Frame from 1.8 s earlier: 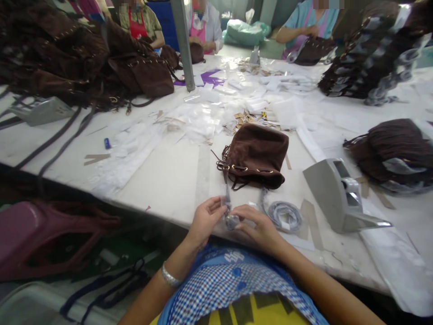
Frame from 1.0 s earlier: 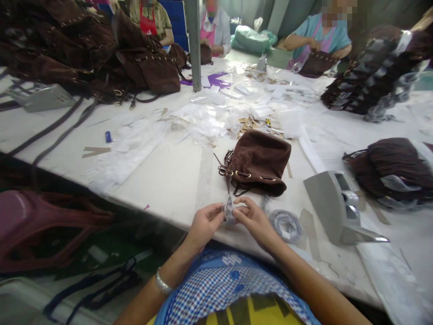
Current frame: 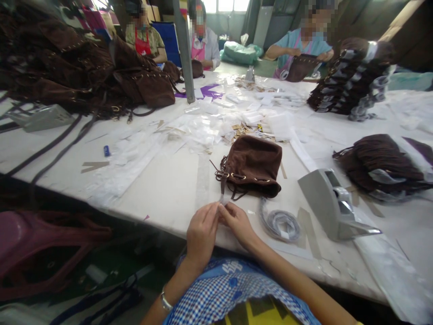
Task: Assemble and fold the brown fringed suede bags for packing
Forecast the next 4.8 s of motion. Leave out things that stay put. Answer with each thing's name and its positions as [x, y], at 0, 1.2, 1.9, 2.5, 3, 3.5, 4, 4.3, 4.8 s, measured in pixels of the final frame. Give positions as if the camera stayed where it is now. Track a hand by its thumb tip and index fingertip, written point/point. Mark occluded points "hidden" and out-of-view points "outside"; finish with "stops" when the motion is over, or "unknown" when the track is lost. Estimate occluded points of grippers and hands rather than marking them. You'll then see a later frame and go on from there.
short plastic-wrapped bag strap: [221, 201] [218, 210] [223, 218] [234, 207] [246, 201] [269, 198] [278, 203] [276, 203] [254, 199]
left hand: [218, 216]/[220, 202] [212, 206]/[217, 209] [216, 207]/[214, 202] [243, 215]/[242, 210] [227, 198]/[231, 198] [260, 207]/[267, 186] [274, 205]/[276, 207] [271, 205]/[272, 206] [227, 186]/[234, 189]
right hand: [219, 206]/[219, 214] [225, 205]/[218, 200] [242, 220]/[238, 206] [247, 205]/[244, 200] [273, 204]/[269, 207] [297, 199]/[288, 201] [288, 205]/[282, 201] [291, 201]/[284, 211] [289, 216]/[283, 215]

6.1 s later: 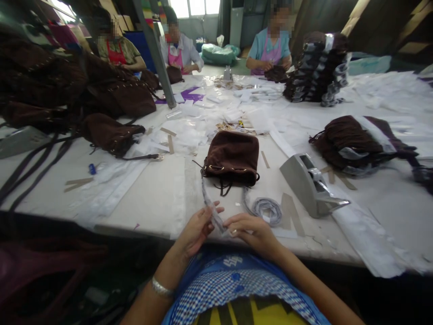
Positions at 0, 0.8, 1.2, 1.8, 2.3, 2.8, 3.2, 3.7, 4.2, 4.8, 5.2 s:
short plastic-wrapped bag strap: [218, 219] [215, 218] [215, 219] [212, 215] [208, 207] [207, 199] [216, 172] [221, 158] [220, 145] [225, 135] [216, 149]
left hand: [212, 206]/[218, 203] [213, 210]/[213, 202] [215, 224]/[219, 206] [209, 213]/[211, 211] [210, 208]/[208, 205] [210, 199]/[211, 197] [218, 184]/[215, 173] [218, 161]/[220, 157] [218, 146]/[219, 144] [221, 135]/[222, 133] [214, 148]/[215, 146]
right hand: [232, 233]/[227, 234] [216, 220]/[219, 211] [213, 222]/[217, 221] [211, 211]/[214, 213] [219, 212]/[217, 204] [219, 200]/[209, 200] [222, 180]/[217, 174] [225, 162]/[222, 158] [223, 152]/[224, 142] [220, 149]/[216, 144] [217, 158]/[216, 165]

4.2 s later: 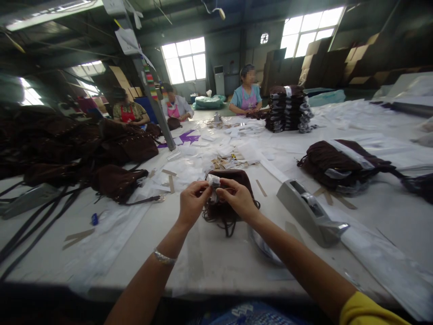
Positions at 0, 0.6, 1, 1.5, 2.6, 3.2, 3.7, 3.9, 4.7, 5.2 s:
short plastic-wrapped bag strap: [214, 184] [216, 177] [210, 189] [206, 196] [227, 199] [229, 199] [223, 198] [220, 196] [216, 190] [219, 191]
thin brown paper strip: [261, 188] [261, 188] [261, 188] [261, 188] [261, 188] [261, 188] [260, 184] [256, 185] [229, 191] [226, 191]
left hand: [212, 186]/[212, 183] [212, 178]/[214, 175] [208, 189]/[209, 185] [205, 199]/[207, 195] [225, 207]/[226, 200] [227, 207]/[226, 199] [222, 206]/[220, 198] [220, 202]/[219, 196] [217, 194]/[218, 191] [218, 196]/[218, 191]
right hand: [216, 191]/[217, 181] [213, 190]/[210, 185] [212, 197]/[213, 203] [214, 200]/[211, 197] [229, 205]/[227, 201] [232, 206]/[229, 199] [257, 185]/[261, 186] [255, 186]/[257, 187] [236, 194]/[231, 192] [226, 193]/[223, 190]

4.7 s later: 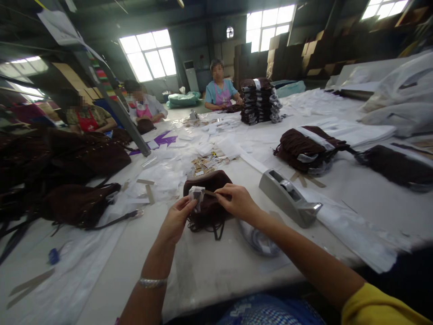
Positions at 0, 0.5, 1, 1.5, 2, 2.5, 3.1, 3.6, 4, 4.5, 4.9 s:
short plastic-wrapped bag strap: [196, 195] [199, 195] [201, 198] [201, 200] [200, 201] [200, 200] [199, 200] [202, 198] [203, 199] [204, 202] [205, 202]
thin brown paper strip: [210, 193] [208, 194] [203, 198] [193, 197] [193, 200] [192, 200] hidden hidden hidden hidden hidden
left hand: [197, 200]/[199, 195] [199, 201]/[199, 195] [202, 204]/[203, 197] [200, 205]/[203, 197] [201, 207]/[203, 202] [200, 206]/[201, 202] [200, 206]/[199, 202] [200, 206]/[201, 202] [198, 205]/[200, 200] [199, 210]/[200, 205] [204, 218]/[202, 201]
right hand: [218, 196]/[213, 194] [208, 196]/[204, 193] [208, 200]/[205, 199] [205, 203]/[203, 200] [205, 203]/[203, 200] [205, 204]/[205, 198] [203, 206]/[201, 201] [203, 206]/[206, 203] [204, 205]/[209, 204] [203, 208]/[208, 211] [205, 208]/[206, 209]

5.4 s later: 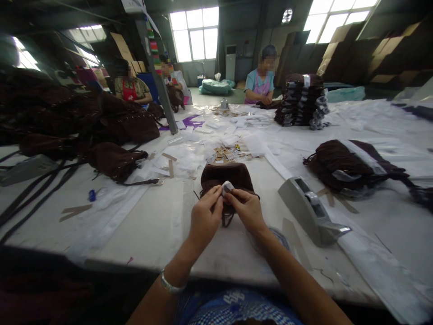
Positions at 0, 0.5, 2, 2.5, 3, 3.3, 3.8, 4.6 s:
short plastic-wrapped bag strap: [227, 189] [223, 188] hidden hidden [220, 190] [219, 189] stops
right hand: [226, 194]/[224, 191] [228, 192]/[236, 191] unknown

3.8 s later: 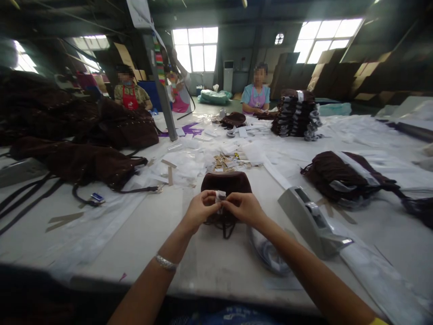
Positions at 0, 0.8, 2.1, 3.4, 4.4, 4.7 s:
brown fringed suede bag: [227, 191] [227, 191] [227, 191] [228, 194] [220, 213] [216, 215]
short plastic-wrapped bag strap: [220, 198] [219, 201] [220, 203] [196, 238] [172, 217] [172, 228]
left hand: [225, 203]/[220, 195] [223, 205]/[221, 196] [223, 211]/[217, 198] [172, 221]/[170, 210] unknown

